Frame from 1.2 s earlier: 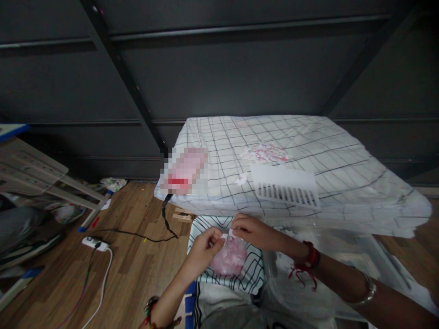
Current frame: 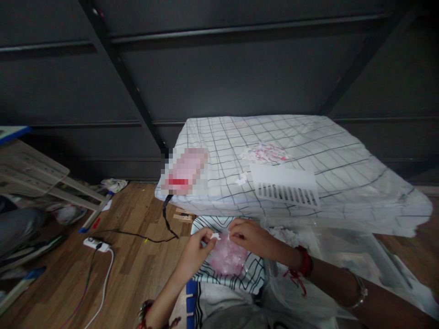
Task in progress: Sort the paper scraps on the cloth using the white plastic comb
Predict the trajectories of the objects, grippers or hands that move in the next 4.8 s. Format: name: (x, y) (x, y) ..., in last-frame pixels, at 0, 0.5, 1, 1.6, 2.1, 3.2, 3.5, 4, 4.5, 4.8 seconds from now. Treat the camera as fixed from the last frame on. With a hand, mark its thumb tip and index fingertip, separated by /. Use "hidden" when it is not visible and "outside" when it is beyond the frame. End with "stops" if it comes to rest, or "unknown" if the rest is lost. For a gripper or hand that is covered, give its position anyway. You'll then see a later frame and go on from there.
white plastic comb: (285, 186) (285, 186) (285, 186) (285, 186) (281, 181) (281, 153) (288, 149) (348, 171) (348, 170) (345, 171)
small bunch of white paper scraps: (216, 236) (218, 237) (218, 236) (220, 227) (246, 174) stops
left hand: (217, 238)/(214, 243) (217, 240)/(215, 244) (216, 240)/(214, 244) (219, 227)/(217, 233) (244, 174)/(247, 176) (229, 152)/(233, 153) stops
right hand: (233, 237)/(232, 245) (235, 238)/(234, 243) (235, 231)/(234, 237) (234, 234)/(235, 242) (291, 198)/(283, 185) (309, 142)/(292, 148) (317, 139)/(296, 145) (422, 169)/(370, 162) (422, 169)/(369, 161) (414, 171)/(361, 165)

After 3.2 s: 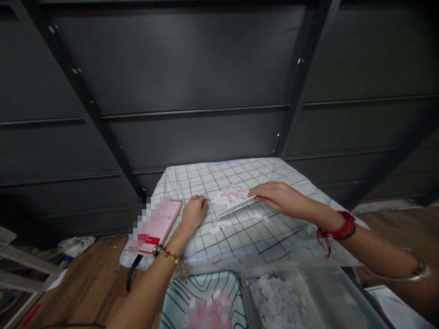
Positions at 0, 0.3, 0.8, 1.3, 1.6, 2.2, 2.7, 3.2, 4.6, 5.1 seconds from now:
white plastic comb: (240, 205) (245, 201) (295, 215) (294, 215) (289, 218) (277, 230) (279, 233) (252, 269) (244, 218) (275, 197)
small bunch of white paper scraps: (221, 225) (221, 225) (221, 225) (221, 225) (221, 225) (221, 225) (221, 225) (221, 225) (230, 234) (230, 231)
right hand: (256, 197)/(248, 200) (262, 193)/(250, 197) (337, 212)/(305, 207) (336, 213)/(304, 207) (329, 216)/(298, 212) (318, 232)/(289, 224) (328, 250)/(298, 231) (312, 285)/(271, 265) (259, 201)/(252, 207) (308, 191)/(291, 191)

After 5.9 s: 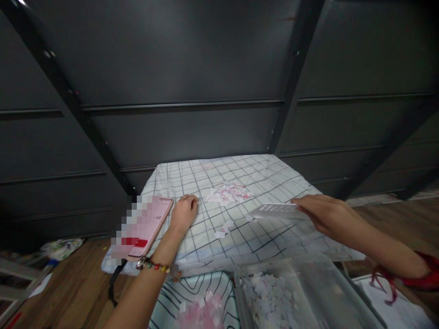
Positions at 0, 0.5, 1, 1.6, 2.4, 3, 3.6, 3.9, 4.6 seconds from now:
white plastic comb: (274, 211) (232, 216) (258, 217) (268, 221) (296, 228) (296, 234) (252, 182) (249, 168) (271, 172)
small bunch of white paper scraps: (223, 230) (222, 232) (241, 239) (255, 240) (263, 245) (267, 253) hidden hidden hidden
left hand: (193, 202)/(199, 202) (194, 202)/(199, 202) (194, 202)/(199, 202) (197, 201)/(201, 201) (201, 203)/(206, 203) (201, 203)/(206, 204) (199, 203)/(205, 204) (200, 205)/(205, 204) (211, 180)/(214, 178)
right hand: (311, 208)/(291, 206) (252, 201)/(245, 208) (278, 196)/(266, 204) (291, 199)/(279, 207) (330, 223)/(311, 227) (334, 230)/(317, 236) (271, 175)/(256, 173) (264, 160)/(252, 159) (284, 160)/(272, 163)

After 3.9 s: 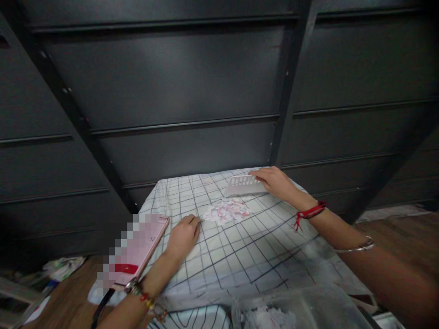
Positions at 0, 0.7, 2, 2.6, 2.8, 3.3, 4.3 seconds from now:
white plastic comb: (245, 185) (268, 189) (264, 196) (268, 194) (266, 196) (281, 190) (296, 224)
pile of pink and white paper scraps: (228, 211) (228, 210) (233, 208) stops
left hand: (196, 225)/(201, 224) (208, 197)/(211, 195) (220, 202)/(224, 203) (221, 203)/(226, 204) (222, 203)/(227, 204) (233, 209)/(239, 210) (237, 226)/(243, 225)
right hand: (259, 177)/(248, 175) (281, 176)/(268, 179) (280, 181)/(267, 184) (283, 181)/(269, 184) (281, 182)/(267, 186) (298, 178)/(282, 180) (335, 231)/(312, 219)

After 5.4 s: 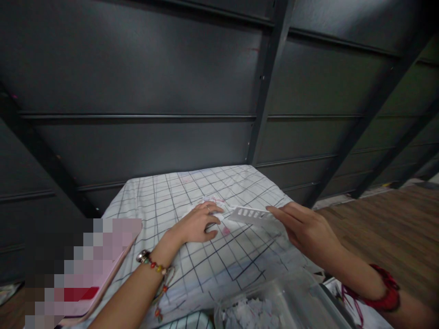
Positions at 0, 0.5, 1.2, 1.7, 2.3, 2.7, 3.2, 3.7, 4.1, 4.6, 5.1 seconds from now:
white plastic comb: (254, 218) (261, 207) (243, 202) (246, 207) (244, 212) (256, 211) (264, 214) (245, 218) (259, 217) (247, 216) (255, 212)
left hand: (214, 234)/(221, 230) (214, 231)/(221, 228) (211, 226)/(219, 224) (210, 224)/(218, 223) (210, 226)/(218, 223) stops
right hand: (286, 217)/(266, 213) (287, 206)/(268, 202) (266, 195)/(250, 194) (268, 197)/(253, 199) (272, 203)/(255, 207) (289, 205)/(271, 204) (298, 209)/(278, 206) (275, 208)/(257, 211) (293, 213)/(271, 211) (280, 209)/(260, 210) (288, 209)/(267, 206)

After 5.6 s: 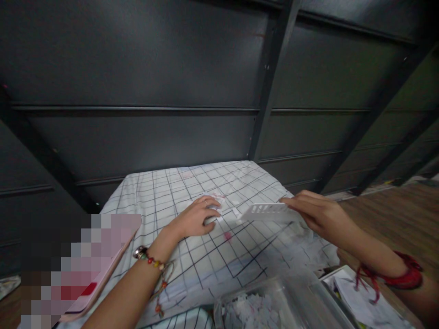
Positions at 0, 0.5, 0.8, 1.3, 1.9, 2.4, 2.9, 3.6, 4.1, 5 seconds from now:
white plastic comb: (266, 212) (264, 200) (261, 200) (263, 202) (260, 208) (257, 201) (248, 203) (247, 191) (251, 199) (258, 216)
right hand: (298, 207)/(280, 205) (289, 196)/(274, 193) (286, 196)/(270, 194) (286, 196)/(272, 193) (292, 204)/(271, 201) (289, 198)/(267, 194) (281, 198)/(259, 196) (271, 188)/(255, 184) (277, 194)/(258, 192) (296, 217)/(271, 210)

